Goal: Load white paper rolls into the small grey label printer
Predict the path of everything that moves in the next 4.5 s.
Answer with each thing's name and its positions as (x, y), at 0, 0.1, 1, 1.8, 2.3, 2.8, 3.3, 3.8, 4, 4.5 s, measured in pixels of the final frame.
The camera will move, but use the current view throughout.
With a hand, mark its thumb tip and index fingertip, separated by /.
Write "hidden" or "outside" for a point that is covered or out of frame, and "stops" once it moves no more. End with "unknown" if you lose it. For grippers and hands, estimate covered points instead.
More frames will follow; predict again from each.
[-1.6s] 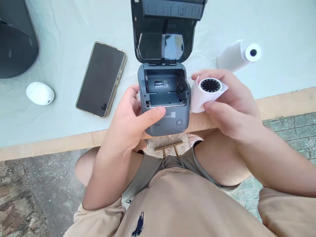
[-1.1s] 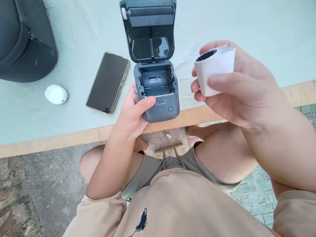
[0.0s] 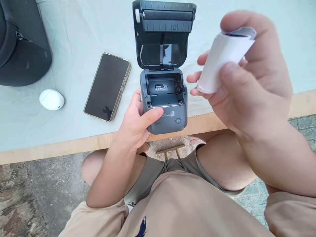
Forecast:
small grey label printer: (163, 91) (164, 91) (168, 93) (169, 92) (171, 102) (171, 103) (170, 103) (175, 96) (174, 96) (169, 96)
white paper roll with wide black core: hidden hidden (167, 103) (173, 106) (176, 129) (176, 131) (171, 131) (178, 105) (177, 104) (210, 87)
left hand: (166, 107)/(155, 90) (167, 107)/(156, 91) (161, 105)/(157, 90) (176, 119)/(159, 86) (170, 120)/(158, 84) (146, 95)/(169, 88) (146, 88)/(164, 90) (161, 100)/(169, 87) (163, 104)/(170, 89) (153, 100)/(165, 91)

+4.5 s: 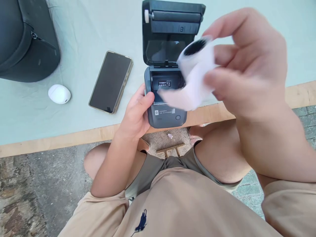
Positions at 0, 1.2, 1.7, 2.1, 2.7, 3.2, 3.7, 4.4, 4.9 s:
small grey label printer: (166, 87) (160, 83) (161, 85) (162, 84) (163, 85) (164, 89) (161, 88) (168, 89) (167, 93)
white paper roll with wide black core: (196, 69) (198, 83) (196, 86) stops
white paper roll with narrow core: (226, 59) (226, 59) (226, 59) (234, 49) (191, 86) (168, 88) (163, 99) (171, 102) (173, 117)
left hand: (151, 89)/(163, 83) (140, 87)/(157, 77) (144, 86)/(159, 80) (146, 88)/(159, 83) (148, 85)/(161, 78) (154, 92)/(161, 82) (160, 99)/(158, 86) (170, 112)/(161, 79) (170, 119)/(163, 82)
right hand: (200, 75)/(196, 46) (194, 93)/(196, 80) (237, 58)/(247, 32) (224, 62)/(254, 22) (188, 91)/(194, 71) (173, 86)/(174, 86) (169, 117)/(172, 110) unknown

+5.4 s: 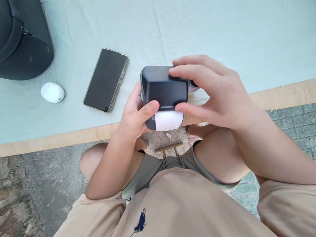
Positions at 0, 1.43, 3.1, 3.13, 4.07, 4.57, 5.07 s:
small grey label printer: (164, 95) (166, 95) (158, 87) (158, 87) (160, 85) (164, 87) (156, 89)
white paper roll with wide black core: (194, 86) (194, 86) (194, 86) (194, 86) (212, 60) (192, 70) hidden
white paper roll with narrow core: (168, 120) (164, 120) (240, 48) (237, 48) hidden hidden hidden
left hand: (157, 97)/(160, 79) (135, 77)/(156, 77) (136, 83)/(154, 85) (137, 82)/(154, 85) (140, 83)/(157, 80) (151, 88)/(159, 78) (133, 79)/(161, 83)
right hand: (177, 107)/(168, 74) (171, 109)/(159, 74) (218, 65)/(230, 40) (216, 69)/(231, 40) (207, 75)/(216, 35) (193, 91)/(204, 18) unknown

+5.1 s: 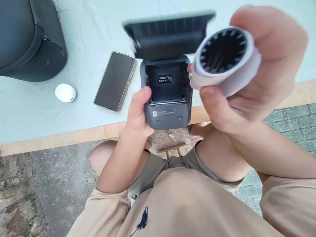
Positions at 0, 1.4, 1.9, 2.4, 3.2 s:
small grey label printer: (166, 87) (175, 82) (180, 83) (181, 90) (177, 91)
white paper roll with wide black core: hidden (176, 91) (181, 94) (183, 112) (176, 113)
left hand: (145, 78)/(171, 81) (172, 93)/(169, 77) (182, 103)/(171, 75) (179, 96)/(171, 72) (149, 76)/(175, 77)

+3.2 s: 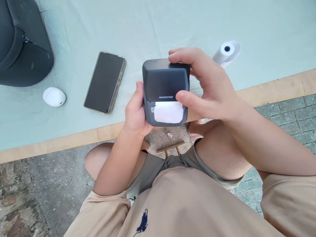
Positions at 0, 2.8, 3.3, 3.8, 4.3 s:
small grey label printer: (166, 91) (175, 87) stops
white paper roll with wide black core: (168, 113) hidden (246, 50) stops
white paper roll with narrow core: (225, 53) (225, 53) (225, 53) (224, 51) (213, 64)
left hand: (137, 76)/(164, 76) (159, 86)/(170, 78) (159, 87)/(170, 78) (159, 87)/(169, 82) (159, 87)/(168, 81)

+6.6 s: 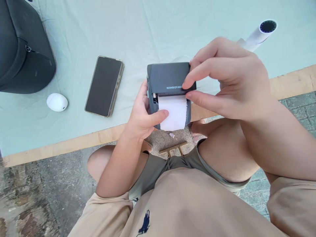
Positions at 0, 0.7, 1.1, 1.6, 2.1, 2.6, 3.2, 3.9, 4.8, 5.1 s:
small grey label printer: (170, 92) (174, 97) (170, 100) (170, 100) (174, 99) (166, 96) (171, 92) stops
white paper roll with wide black core: (259, 36) (259, 36) (259, 36) (259, 36) (259, 36) (259, 36) (259, 36) (259, 36) (259, 36) (249, 42)
white paper roll with narrow core: (172, 112) (176, 120) (174, 125) (174, 124) (175, 124) (166, 119) (173, 99) (257, 35) (201, 71) (201, 71)
left hand: (171, 112)/(163, 88) (174, 118)/(165, 82) (159, 102)/(159, 79) (160, 99)/(161, 79) (141, 81)/(162, 73) (139, 81)/(159, 80) (160, 93)/(162, 75) (156, 91)/(161, 77) stops
right hand: (189, 96)/(183, 90) (180, 105)/(168, 68) (177, 112)/(164, 73) (176, 110)/(165, 73) (181, 106)/(166, 71) (177, 100)/(173, 60) (177, 84)/(176, 85) outside/(198, 17) (230, 48)/(245, 5) (236, 63)/(248, 22)

